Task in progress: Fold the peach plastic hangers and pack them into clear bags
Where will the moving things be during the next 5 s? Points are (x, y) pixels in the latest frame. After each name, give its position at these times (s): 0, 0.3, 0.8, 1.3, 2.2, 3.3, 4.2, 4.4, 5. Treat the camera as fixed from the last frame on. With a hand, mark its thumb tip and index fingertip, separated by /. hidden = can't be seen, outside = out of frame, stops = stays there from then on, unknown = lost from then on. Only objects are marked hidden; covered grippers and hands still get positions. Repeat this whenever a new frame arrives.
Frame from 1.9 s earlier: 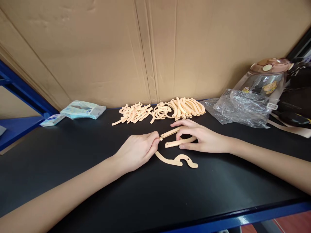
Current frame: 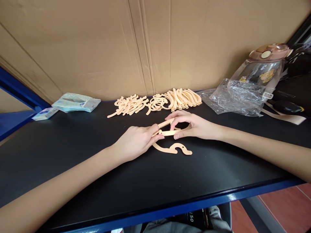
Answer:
peach folding plastic hanger: (170, 128) (170, 129) (168, 129) (169, 129) (169, 127) (172, 133) (170, 128) (162, 123) (154, 127)
left hand: (162, 135)/(153, 139) (163, 137)/(153, 140) (162, 137)/(150, 138) (162, 135)/(151, 139) (146, 129)/(156, 129) (161, 147)/(164, 144) (153, 136)/(164, 134) (148, 132)/(160, 127) (141, 123)/(146, 123)
right hand: (174, 139)/(172, 134) (174, 140)/(171, 135) (174, 136)/(171, 135) (173, 139)/(171, 134) (175, 140)/(166, 126) (176, 148)/(166, 121) (175, 140)/(165, 116) (175, 128)/(167, 116) (175, 135)/(162, 133)

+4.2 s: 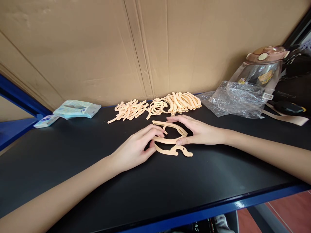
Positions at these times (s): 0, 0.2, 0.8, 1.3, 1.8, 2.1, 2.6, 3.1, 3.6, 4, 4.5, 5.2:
peach folding plastic hanger: (170, 133) (163, 128) (154, 132) (149, 136) (150, 141) (145, 140) (142, 132) (138, 134) stops
peach notched hanger extension piece: (173, 151) (173, 151) (173, 151) (174, 146) (177, 151) (177, 153) (177, 152) (187, 142) (194, 148) (178, 140) (179, 136) (175, 134)
left hand: (153, 142)/(165, 140) (149, 138)/(160, 132) (142, 128)/(146, 128) (147, 130)/(152, 131) (152, 129)/(153, 129) (145, 128)/(148, 126) (160, 143)/(168, 138) (163, 151)/(170, 147) (160, 149)/(163, 149) (159, 144)/(160, 143) (162, 145)/(163, 144) (164, 145)/(166, 137)
right hand: (176, 145)/(165, 120) (176, 133)/(168, 121) (175, 140)/(163, 138) (176, 149)/(165, 140) (174, 148)/(169, 141) (177, 146)/(169, 136) (181, 159)/(180, 150) (188, 130)/(190, 139) (180, 142)/(188, 142) (184, 140)/(178, 146) (176, 141)/(174, 137) (178, 133)/(179, 142)

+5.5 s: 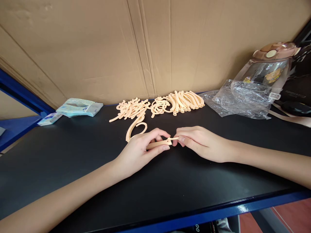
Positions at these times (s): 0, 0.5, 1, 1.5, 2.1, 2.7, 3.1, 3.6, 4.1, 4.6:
peach folding plastic hanger: (139, 133) (139, 134) (141, 135) (143, 135) (148, 139) (151, 142) (151, 143) (156, 139) (162, 140) (167, 136)
peach notched hanger extension piece: (177, 138) (177, 144) (178, 147) (178, 149) (181, 141) (168, 136) (165, 139) hidden hidden hidden
left hand: (168, 146)/(169, 140) (168, 146)/(169, 147) (168, 147)/(171, 142) (169, 149)/(171, 144) (155, 130)/(154, 124) (149, 129)/(151, 119) (149, 127)/(152, 120) (150, 125)/(151, 121) (144, 135)/(157, 125) (155, 138)/(160, 128)
right hand: (179, 138)/(180, 149) (177, 147)/(177, 150) (176, 157)/(176, 149) (178, 159)/(178, 150) (178, 145)/(180, 145) (182, 143)/(173, 149) (176, 158)/(167, 143) (186, 142)/(167, 141) (188, 133)/(172, 136) (180, 131)/(177, 131)

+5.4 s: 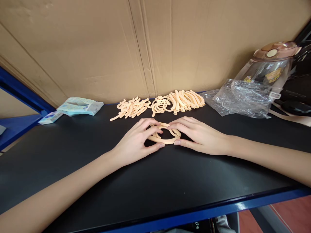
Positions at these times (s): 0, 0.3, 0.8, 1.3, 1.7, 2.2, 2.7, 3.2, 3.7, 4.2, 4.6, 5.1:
peach folding plastic hanger: (164, 133) (164, 133) (163, 134) (138, 129) (137, 127) (133, 127) stops
peach notched hanger extension piece: hidden hidden hidden hidden hidden hidden hidden (169, 115) (175, 130) stops
peach notched hanger extension piece: (120, 115) (120, 115) (120, 115) (120, 115) (120, 115) (120, 115) (120, 115) (120, 115) (120, 115) (120, 115) (119, 114) (119, 101)
left hand: (163, 144)/(164, 134) (164, 144)/(164, 129) (163, 145)/(163, 124) (142, 137)/(137, 123) (142, 132)/(135, 120) (134, 113)/(133, 114) (136, 116)/(129, 108) (157, 126)/(159, 124) (162, 144)/(166, 141) (118, 106)/(113, 108) (121, 117)/(114, 120) (116, 107)/(112, 112)
right hand: (175, 143)/(169, 133) (176, 143)/(169, 133) (176, 145)/(167, 131) (175, 145)/(168, 134) (175, 145)/(169, 135) (175, 145)/(169, 136) (175, 145)/(169, 136) (186, 111)/(182, 109) (183, 116)/(181, 116) (183, 119)/(181, 121) stops

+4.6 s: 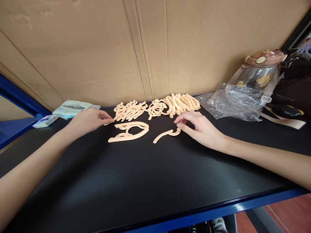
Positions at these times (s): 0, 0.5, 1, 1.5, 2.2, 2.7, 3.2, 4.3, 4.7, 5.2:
peach notched hanger extension piece: (115, 118) (115, 105) (164, 138) (167, 144) (164, 142) stops
peach plastic hanger hook: hidden hidden hidden hidden (156, 106) (154, 96) (161, 112) (164, 141) stops
left hand: (117, 120)/(111, 123) (113, 110)/(109, 116) (153, 144)/(153, 146) (159, 150)/(160, 146) (156, 148)/(161, 145) (156, 148)/(159, 146) (156, 147)/(159, 146) (156, 145)/(157, 143) stops
right hand: (179, 124)/(176, 126) (179, 124)/(176, 126) (177, 124)/(175, 126) (177, 123)/(175, 125) (154, 103)/(156, 104) (151, 93)/(154, 97) (164, 116)/(165, 119) (170, 150)/(171, 148) (173, 136)/(175, 138) (183, 98)/(185, 102)

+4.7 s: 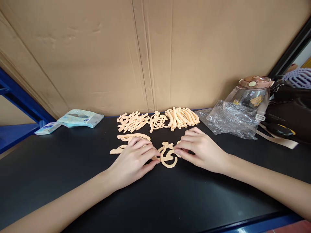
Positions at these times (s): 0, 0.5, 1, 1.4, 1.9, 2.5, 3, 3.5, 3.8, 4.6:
peach curved hanger arm: hidden hidden (186, 113) (183, 108) (169, 136) (174, 140) (176, 142) stops
peach curved hanger arm: hidden hidden hidden hidden hidden hidden (193, 117) (192, 117) (190, 117) (173, 132)
left hand: (159, 158)/(159, 158) (159, 159)/(160, 160) (158, 158)/(160, 160) (158, 160)/(160, 159) (157, 162)/(168, 160) (159, 164)/(168, 162) (158, 163)/(167, 161) (158, 161)/(162, 152) (159, 160)/(162, 150) (149, 143)/(151, 134)
right hand: (176, 151)/(177, 153) (185, 113)/(187, 116) (182, 117)/(189, 120) (187, 112)/(192, 119) (183, 135)/(181, 135) (183, 134)/(182, 138) (190, 125)/(190, 123) (193, 121)/(192, 123) (201, 117)/(199, 118) (192, 128)/(194, 129)

